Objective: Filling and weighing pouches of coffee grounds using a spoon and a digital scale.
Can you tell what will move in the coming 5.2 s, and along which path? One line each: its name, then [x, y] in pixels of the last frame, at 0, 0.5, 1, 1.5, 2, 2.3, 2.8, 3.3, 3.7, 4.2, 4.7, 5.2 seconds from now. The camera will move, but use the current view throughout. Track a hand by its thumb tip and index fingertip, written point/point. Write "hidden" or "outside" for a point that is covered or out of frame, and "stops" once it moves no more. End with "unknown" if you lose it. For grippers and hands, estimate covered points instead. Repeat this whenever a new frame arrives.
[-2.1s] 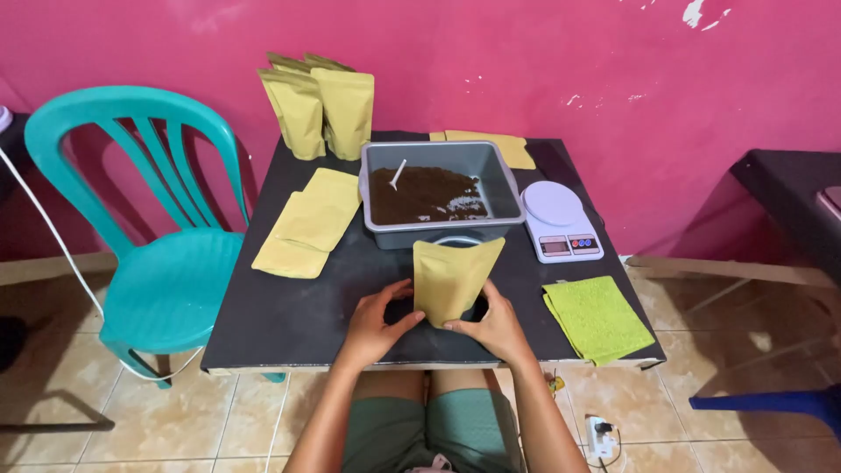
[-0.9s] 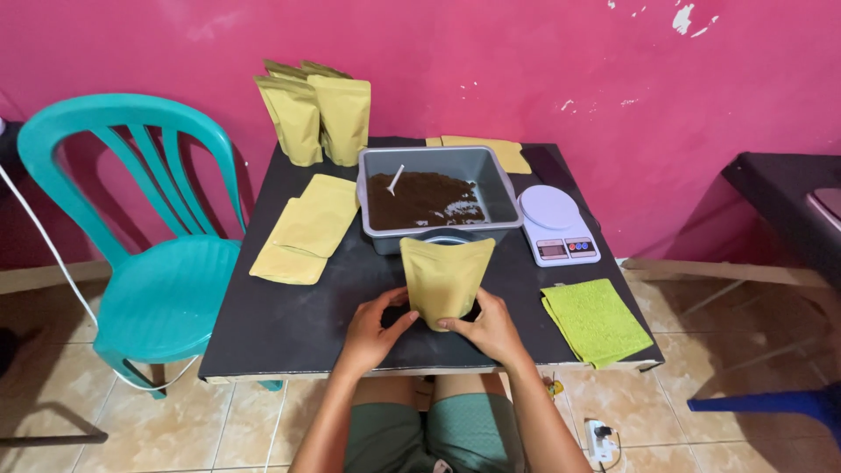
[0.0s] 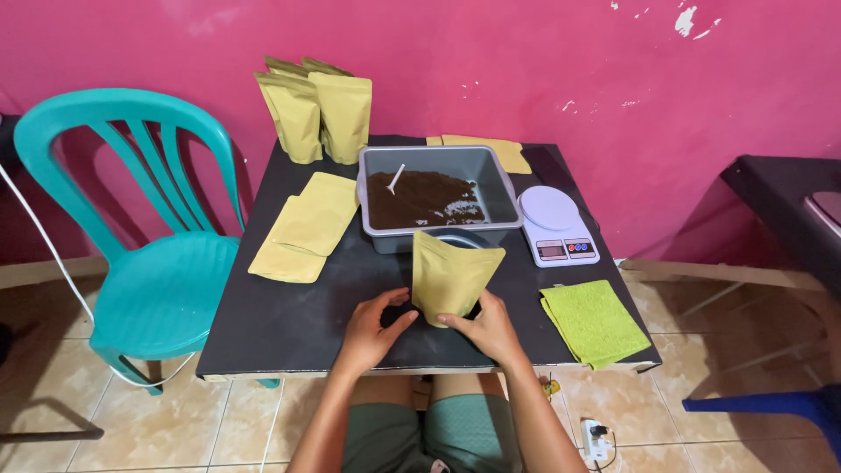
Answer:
yellow kraft pouch: [452, 276] [450, 271] [448, 275] [459, 282] [470, 256] [452, 281] [454, 282] [454, 285] [449, 277] [501, 249] [449, 269] [503, 250]
left hand: [414, 318]/[407, 293] [411, 314]/[399, 288] [412, 315]/[401, 290] [414, 316]/[404, 291] [414, 314]/[403, 291] [414, 315]/[404, 292] [411, 316]/[405, 294] [412, 315]/[404, 293] [412, 316]/[405, 295] [401, 306]/[398, 287] stops
right hand: [442, 325]/[455, 298] [449, 318]/[457, 288] [446, 319]/[458, 288] [450, 341]/[463, 296] [448, 303]/[462, 268] [448, 328]/[459, 292] [450, 325]/[457, 299] [457, 324]/[456, 285] [451, 340]/[470, 282] [466, 288]/[483, 255] [444, 331]/[464, 276] [467, 287]/[483, 255]

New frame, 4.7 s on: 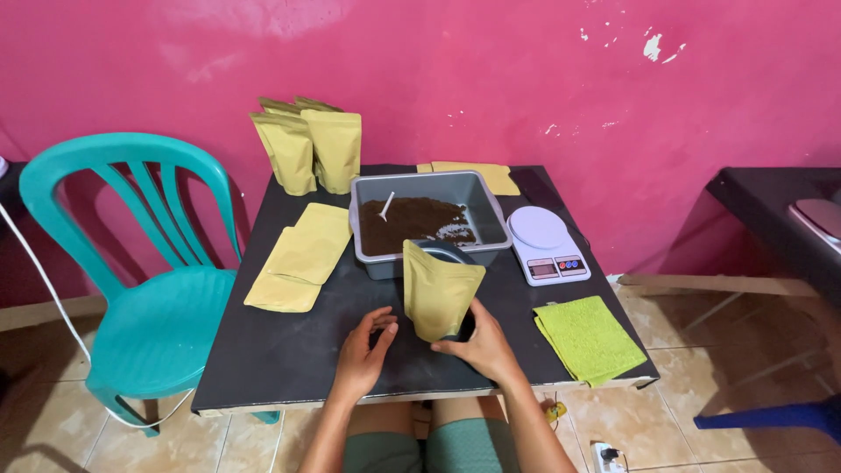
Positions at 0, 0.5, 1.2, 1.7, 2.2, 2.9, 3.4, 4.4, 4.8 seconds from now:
yellow kraft pouch: [439, 289] [488, 267] [427, 279] [440, 301] [444, 319] [439, 327] [442, 330] [435, 322] [356, 250]
left hand: [393, 330]/[390, 313] [392, 330]/[390, 311] [394, 329]/[391, 310] [379, 317]/[368, 299] [473, 293]/[470, 260] [460, 298]/[451, 282] [412, 287]/[401, 275] [474, 375]/[395, 300] [406, 284]/[320, 245]
right hand: [436, 350]/[454, 296] [455, 306]/[469, 273] [429, 316]/[443, 298] [443, 347]/[449, 316] [486, 286]/[485, 291] [471, 299]/[488, 310] [487, 305]/[506, 315] [472, 316]/[487, 331] [456, 303]/[459, 277]

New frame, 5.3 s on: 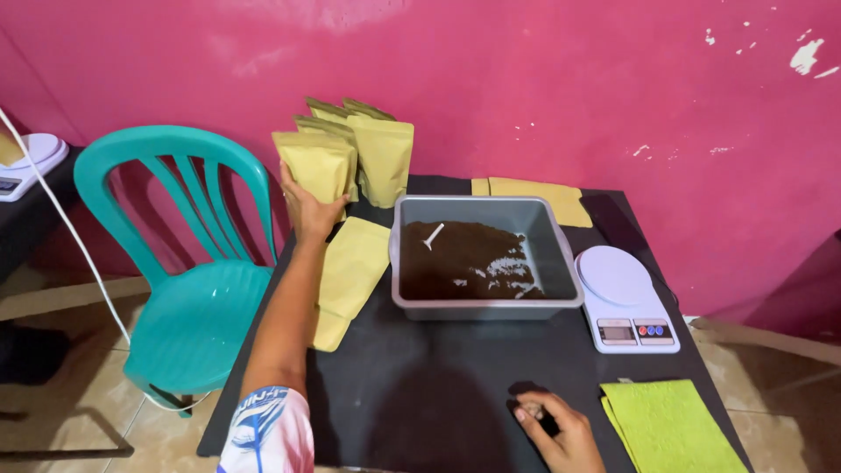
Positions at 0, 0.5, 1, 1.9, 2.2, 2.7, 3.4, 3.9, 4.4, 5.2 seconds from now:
yellow kraft pouch: [317, 168] [316, 188] stops
yellow kraft pouch: [352, 265] [352, 265] [349, 267] [160, 290] [369, 322] [425, 377] [446, 441] [467, 414] [463, 419] [450, 388]
left hand: [346, 197]/[282, 165] [358, 231]/[322, 208] [378, 267]/[338, 218] [226, 262]/[86, 259] [387, 295]/[310, 283] [456, 391]/[351, 299] [522, 446]/[495, 400] [472, 387]/[461, 335] [455, 397]/[450, 348] [423, 426]/[377, 325]
right hand: [520, 417]/[521, 404] [521, 412]/[518, 398] [526, 413]/[524, 402] [518, 415]/[517, 406] [433, 433]/[473, 350] [463, 442]/[463, 405] [489, 471]/[495, 466] [520, 458]/[521, 458] [511, 463]/[517, 465] [499, 434]/[513, 436]

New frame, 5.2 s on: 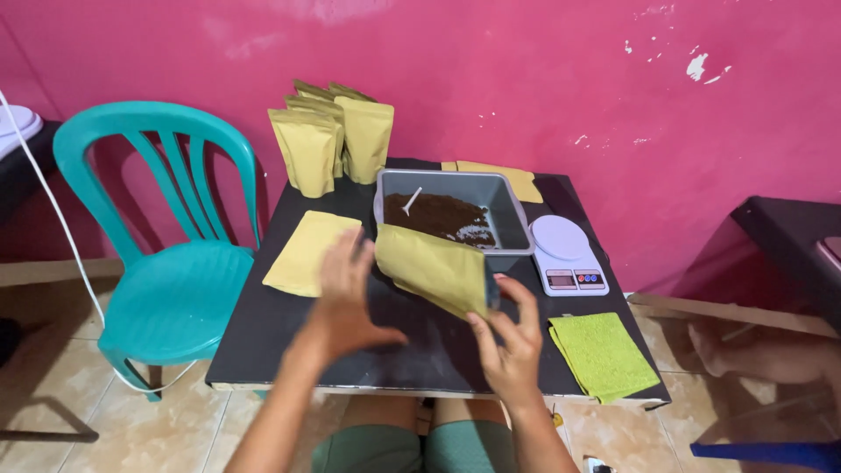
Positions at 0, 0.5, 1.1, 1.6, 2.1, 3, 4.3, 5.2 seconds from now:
yellow kraft pouch: [434, 269] [400, 289] [331, 300] [346, 330] [350, 338] [340, 350] [341, 352] [344, 355]
gray plastic tub of coffee grounds: [452, 215] [452, 215] [454, 217] [455, 248] [460, 266] stops
white plastic spoon: [411, 200] [411, 200] [411, 200] [411, 200] [408, 253] [458, 255] [447, 250] [446, 257]
left hand: [404, 336]/[371, 243] [439, 324]/[394, 276] [331, 293]/[297, 273] [316, 317]/[319, 298] [306, 325]/[324, 301] [280, 318]/[334, 291] [293, 312]/[333, 288] [297, 314]/[340, 295]
right hand: [468, 317]/[478, 319] [433, 334]/[442, 306] [450, 269]/[461, 228] [451, 302]/[452, 294] [423, 247]/[418, 249] [476, 257]/[484, 257] [458, 256]/[466, 254] [462, 261]/[464, 260]

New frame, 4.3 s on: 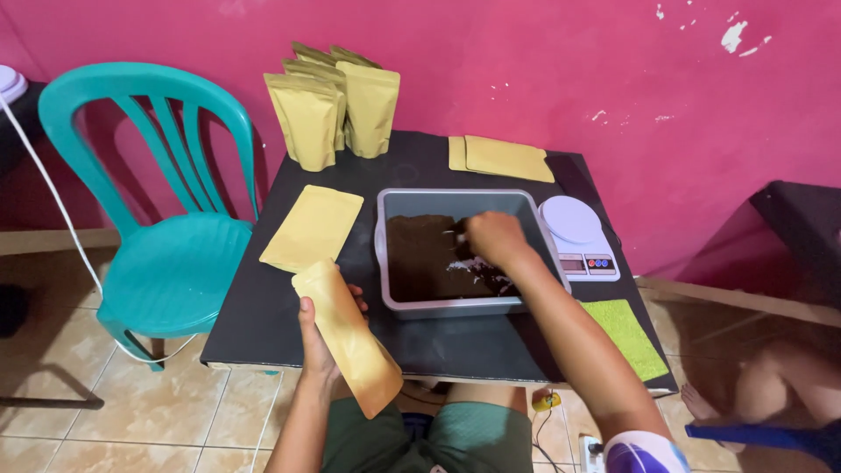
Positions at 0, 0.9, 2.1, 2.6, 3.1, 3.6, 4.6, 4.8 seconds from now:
yellow kraft pouch: [347, 336] [350, 339] [349, 336] [351, 336] [350, 337] [350, 335] [340, 301] [342, 295]
white plastic spoon: [461, 236] [461, 247] [464, 237] [458, 246] [490, 237] [503, 224] [456, 260] [459, 258]
left hand: [297, 296]/[339, 270] [301, 298]/[346, 278] [299, 299]/[348, 281] [301, 299]/[354, 286] [301, 298]/[352, 284] [299, 295]/[354, 285] [370, 304]/[331, 235] [378, 299]/[338, 226]
right hand: [469, 238]/[477, 237] [474, 245]/[476, 243] [478, 235]/[480, 234] [474, 241]/[472, 241] [502, 231]/[503, 230] [518, 220]/[520, 219] [462, 256]/[461, 257] [465, 248]/[469, 247]

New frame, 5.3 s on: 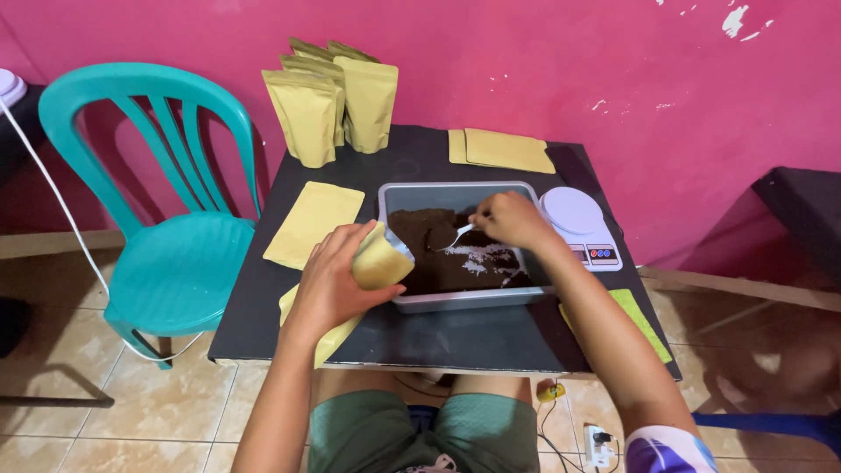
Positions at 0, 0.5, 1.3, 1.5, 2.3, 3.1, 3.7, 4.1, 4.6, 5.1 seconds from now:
yellow kraft pouch: [355, 282] [377, 277] [383, 273] [377, 273] [369, 273] [370, 272] [374, 274] [377, 278] [365, 279] [369, 278]
white plastic spoon: [461, 233] [488, 204] [439, 228] [440, 216] [452, 260] [457, 235] [483, 204] [444, 244] [471, 224] [453, 246]
left hand: [401, 297]/[376, 224] [427, 287]/[402, 210] [432, 267]/[393, 201] [426, 269]/[386, 207] [407, 274]/[375, 210] [411, 280]/[383, 213] [419, 280]/[390, 213] [420, 282]/[389, 217] [405, 280]/[372, 219] [409, 284]/[378, 218]
right hand: [477, 219]/[481, 225] [512, 194]/[514, 200] [433, 242]/[433, 232] [451, 215]/[449, 209] [457, 252]/[455, 253] [476, 223]/[470, 222] [513, 187]/[509, 189] [444, 249]/[435, 244] [484, 222]/[478, 218] [462, 241]/[455, 240]

